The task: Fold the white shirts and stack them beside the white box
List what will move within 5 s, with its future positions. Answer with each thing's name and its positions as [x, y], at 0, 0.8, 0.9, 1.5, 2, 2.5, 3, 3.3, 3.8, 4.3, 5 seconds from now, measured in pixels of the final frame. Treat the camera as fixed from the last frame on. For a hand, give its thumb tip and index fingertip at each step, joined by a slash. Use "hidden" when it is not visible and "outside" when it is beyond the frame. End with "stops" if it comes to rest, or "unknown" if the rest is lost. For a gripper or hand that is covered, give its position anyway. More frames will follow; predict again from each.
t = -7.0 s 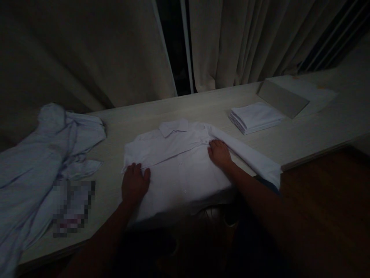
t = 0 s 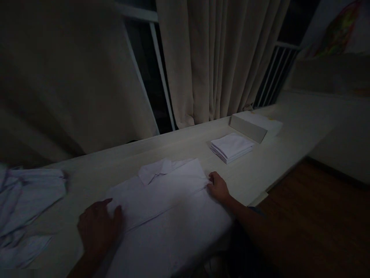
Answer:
white collared long-sleeve shirt: [171, 215] [178, 202] [179, 201] [175, 201] [172, 212] [167, 219] [169, 217] [168, 216] [167, 216] [167, 215] [168, 222]
right hand: [210, 184]/[210, 177] [209, 183]/[208, 183] [210, 183]/[209, 184] [206, 179]/[209, 182] [210, 182]/[210, 180] [200, 189]/[198, 178] [199, 190]/[199, 178] [199, 190]/[199, 178] [198, 190]/[198, 178] [198, 190]/[197, 177] [201, 194]/[200, 180]

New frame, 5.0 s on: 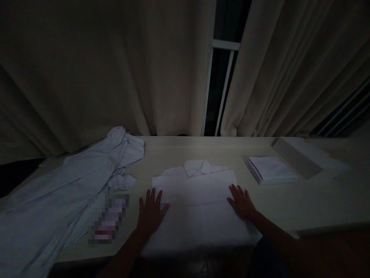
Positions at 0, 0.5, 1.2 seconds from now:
left hand: [168, 204]/[163, 192] [159, 204]/[152, 207] [160, 204]/[155, 208]
right hand: [229, 199]/[230, 187] [222, 200]/[222, 189] unknown

